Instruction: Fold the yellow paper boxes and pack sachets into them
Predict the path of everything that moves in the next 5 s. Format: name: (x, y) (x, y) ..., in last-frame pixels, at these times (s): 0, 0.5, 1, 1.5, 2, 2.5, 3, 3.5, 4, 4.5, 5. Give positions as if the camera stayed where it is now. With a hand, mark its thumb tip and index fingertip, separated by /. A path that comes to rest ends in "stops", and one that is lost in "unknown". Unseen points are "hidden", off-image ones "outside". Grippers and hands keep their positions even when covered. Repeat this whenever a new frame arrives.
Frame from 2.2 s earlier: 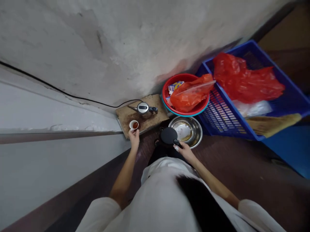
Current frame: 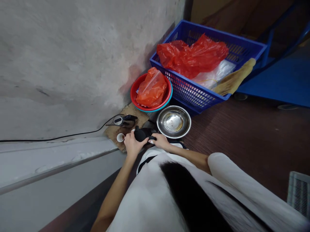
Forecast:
black thermos jug: (144, 137) (146, 143) (144, 140) (142, 145) (137, 147) (137, 151) (134, 145) (131, 140) stops
black thermos lid: (140, 135) (141, 141) (140, 138) (137, 144) (131, 146) (131, 152) (113, 148) (116, 160) stops
left hand: (146, 138)/(135, 130) (142, 151)/(147, 137) (145, 141)/(133, 132) (141, 151)/(133, 138) (135, 149)/(125, 141) (132, 159)/(131, 143) (115, 151)/(112, 146) (115, 162)/(113, 161) stops
right hand: (149, 141)/(151, 141) (152, 143)/(152, 143) (148, 144)/(150, 144) (145, 146)/(147, 146) (142, 148)/(143, 148) (141, 149)/(144, 149) (140, 145)/(143, 145) (135, 140)/(138, 140) (130, 140)/(134, 139) (128, 139)/(132, 137) (127, 139)/(131, 136)

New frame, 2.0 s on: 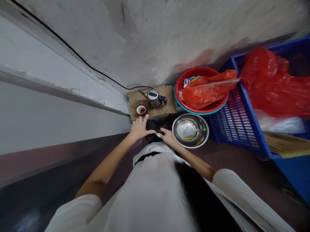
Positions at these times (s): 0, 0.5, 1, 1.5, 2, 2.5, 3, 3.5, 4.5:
black thermos jug: (154, 130) (151, 133) (151, 126) (150, 119) (149, 118) (149, 117) (149, 119) (149, 119) (156, 122)
black thermos lid: (151, 126) (147, 130) (136, 116) (129, 126) (129, 128) (129, 128) (129, 128) (129, 128) (138, 131)
left hand: (154, 131)/(148, 117) (144, 137)/(152, 123) (138, 120)/(134, 113) (129, 128)/(125, 124) (129, 129)/(125, 126) (129, 130)/(125, 127) (129, 129)/(125, 127) (129, 130)/(125, 127) (137, 133)/(137, 129)
right hand: (157, 134)/(158, 134) (156, 135)/(158, 135) (157, 130)/(158, 132) (154, 122)/(155, 124) (150, 119)/(153, 120) (148, 117)/(152, 117) (147, 116)/(151, 116) (146, 115)/(151, 115) (161, 129)/(161, 129)

